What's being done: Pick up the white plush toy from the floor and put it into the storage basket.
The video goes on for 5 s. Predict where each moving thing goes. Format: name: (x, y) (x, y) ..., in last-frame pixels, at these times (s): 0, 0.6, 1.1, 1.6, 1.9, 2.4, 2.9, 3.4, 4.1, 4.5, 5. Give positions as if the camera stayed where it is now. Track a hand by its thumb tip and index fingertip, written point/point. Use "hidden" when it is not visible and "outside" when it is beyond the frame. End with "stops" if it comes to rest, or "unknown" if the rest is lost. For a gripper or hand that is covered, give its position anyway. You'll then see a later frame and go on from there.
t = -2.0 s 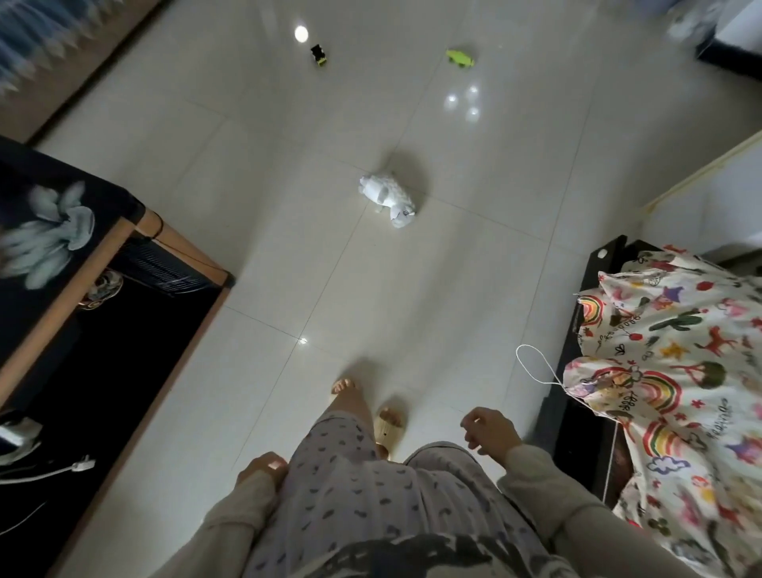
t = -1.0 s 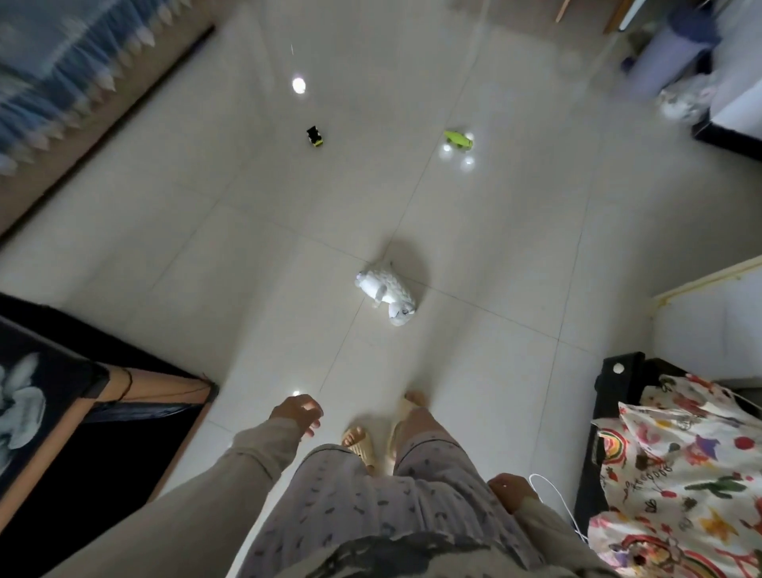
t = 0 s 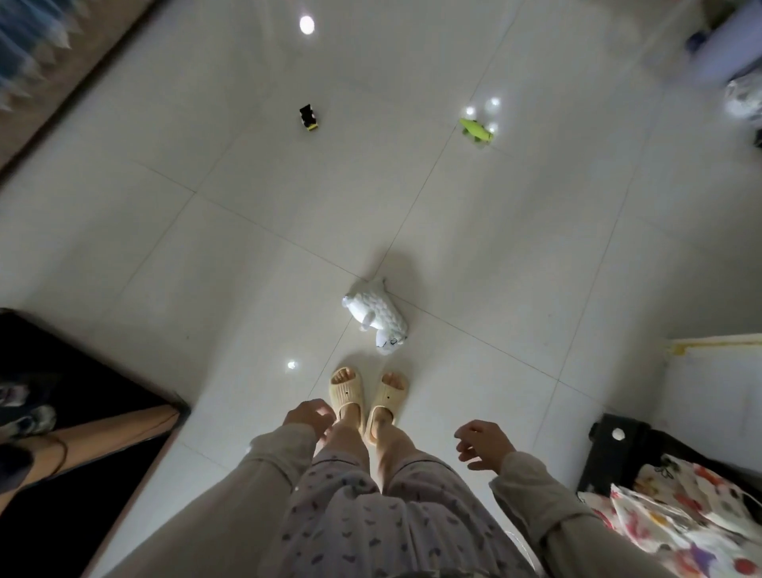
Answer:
white plush dinosaur: (376, 312) (376, 312) (376, 312) (374, 331) (382, 332) (417, 303) (399, 209) (430, 68) outside outside outside
left hand: (329, 417)/(336, 420) (337, 354)/(337, 360) (362, 293)/(355, 290) (344, 325)/(341, 324) (332, 334)/(328, 337) (344, 298)/(346, 295) (319, 221)/(327, 210) (361, 52)/(361, 38) outside outside outside
right hand: (460, 438)/(458, 443) (421, 361)/(418, 364) (401, 337)/(399, 343) (416, 335)/(415, 338) (444, 335)/(442, 336) (505, 322)/(501, 315) (489, 206)/(489, 197) (511, 73)/(511, 61) outside outside outside

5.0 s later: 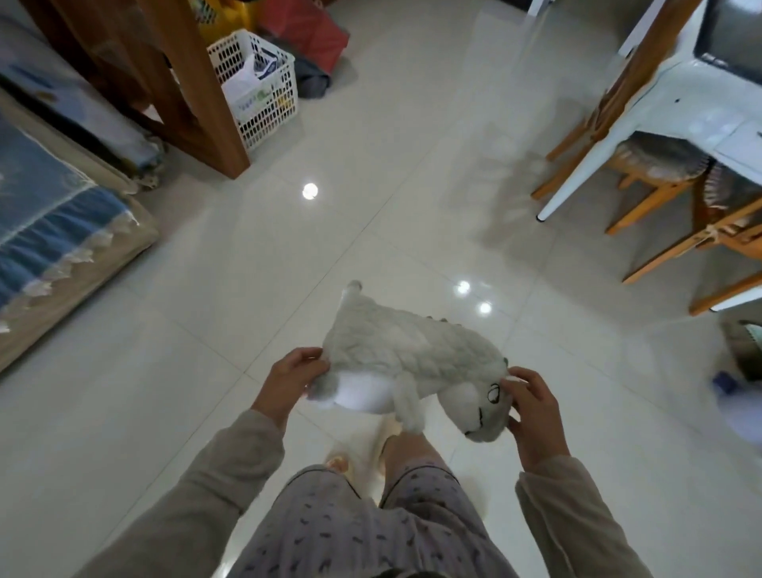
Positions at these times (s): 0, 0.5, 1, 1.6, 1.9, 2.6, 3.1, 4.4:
white plush dinosaur: (407, 361) (399, 223) (368, 131) (351, 15) outside outside outside (226, 69)
left hand: (326, 363)/(329, 353) (334, 242)/(336, 236) (314, 163)/(315, 156) (310, 32)/(310, 29) (307, 20)/(305, 23) outside outside (224, 87)/(221, 94)
right hand: (500, 385)/(500, 377) (466, 223)/(465, 217) (424, 125)/(423, 117) (404, 23)/(401, 13) outside outside outside (255, 60)/(255, 67)

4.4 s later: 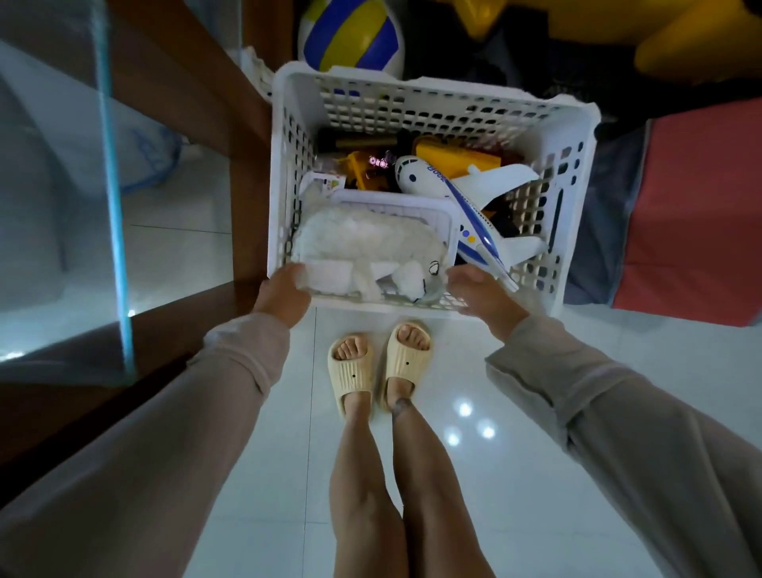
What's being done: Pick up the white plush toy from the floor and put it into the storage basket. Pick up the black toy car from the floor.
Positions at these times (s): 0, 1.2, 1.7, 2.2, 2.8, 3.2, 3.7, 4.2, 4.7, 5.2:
white plush dinosaur: (367, 248) (369, 273) (369, 273) hidden hidden hidden hidden hidden hidden hidden
left hand: (302, 292)/(305, 270) outside outside outside outside outside outside outside outside outside
right hand: (450, 287)/(445, 277) outside outside outside outside outside outside outside outside outside

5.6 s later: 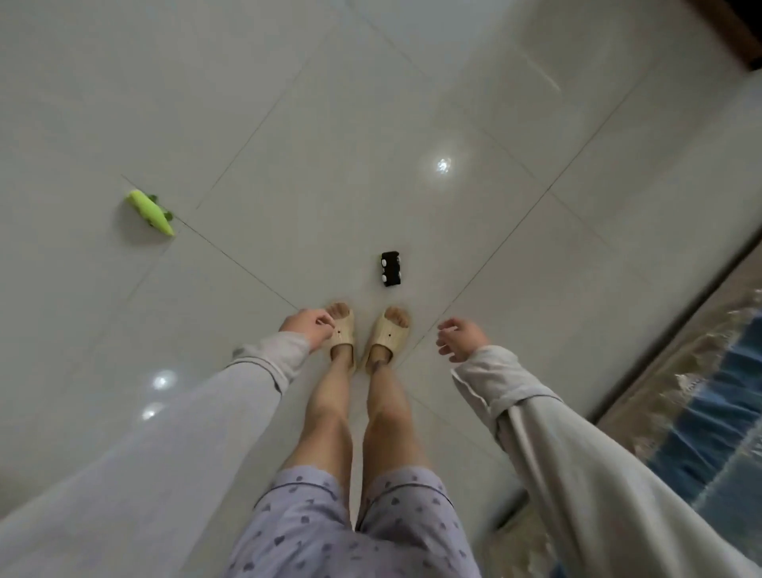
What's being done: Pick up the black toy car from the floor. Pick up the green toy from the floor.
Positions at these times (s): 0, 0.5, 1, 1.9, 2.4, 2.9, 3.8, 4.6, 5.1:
black toy car: (391, 268) (391, 268) (385, 263) (473, 377) (424, 312) (259, 236) (7, 33) (102, 128) (192, 157)
left hand: (326, 330)/(335, 328) (321, 280)/(326, 280) (328, 293)/(333, 293) (255, 399)/(271, 388) (211, 496)/(220, 493) (100, 444)/(112, 436) outside (30, 193)/(48, 197) (156, 205)/(147, 215)
right hand: (443, 336)/(436, 332) (398, 283)/(410, 273) (378, 274)/(390, 262) (457, 399)/(476, 365) (409, 342)/(426, 297) (239, 263)/(260, 219) outside/(14, 21) (82, 137)/(103, 124) (182, 163)/(189, 153)

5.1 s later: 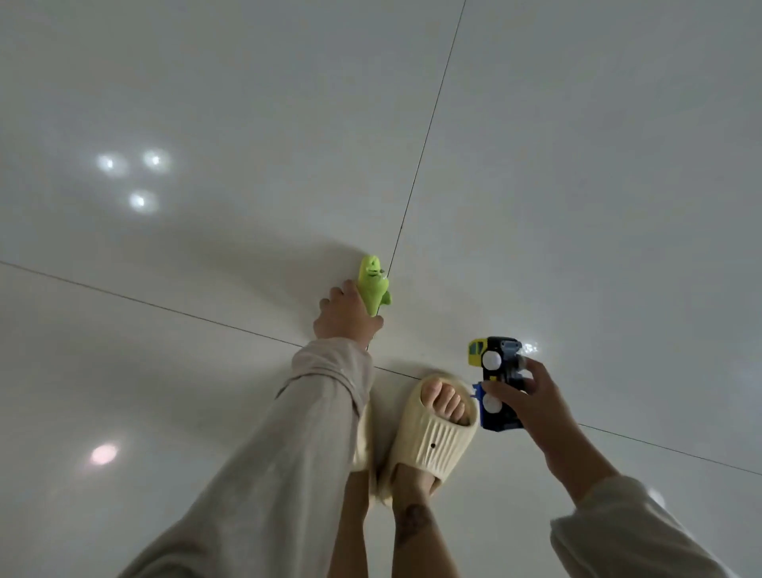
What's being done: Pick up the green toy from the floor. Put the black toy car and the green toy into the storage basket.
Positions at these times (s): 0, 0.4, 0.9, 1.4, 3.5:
black toy car: (499, 383) (564, 516) hidden hidden hidden
green toy animal: (373, 290) (351, 366) hidden hidden outside
left hand: (375, 321)/(350, 296) (342, 410)/(323, 376) unknown
right hand: (484, 390)/(503, 366) (549, 548)/(560, 466) unknown

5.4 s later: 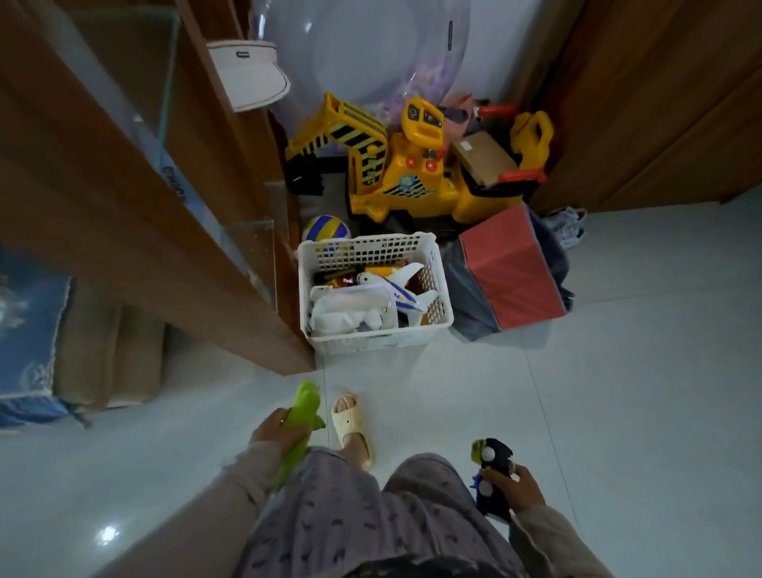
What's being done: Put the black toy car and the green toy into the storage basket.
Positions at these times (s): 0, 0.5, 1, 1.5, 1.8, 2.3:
black toy car: (493, 477) (476, 410) (440, 325) (408, 296) (401, 301) (399, 304)
green toy animal: (298, 427) (324, 376) (368, 323) (368, 314) (372, 315) (364, 317)
left hand: (314, 427)/(296, 425) (337, 379)/(324, 378) (365, 330)/(361, 318) (361, 334)/(365, 323) (362, 319)/(364, 326) (347, 334)/(360, 322)
right hand: (487, 482)/(493, 480) (461, 415)/(479, 409) (430, 327)/(440, 336) (402, 300)/(416, 289) (395, 308)/(410, 292) (407, 318)/(414, 309)

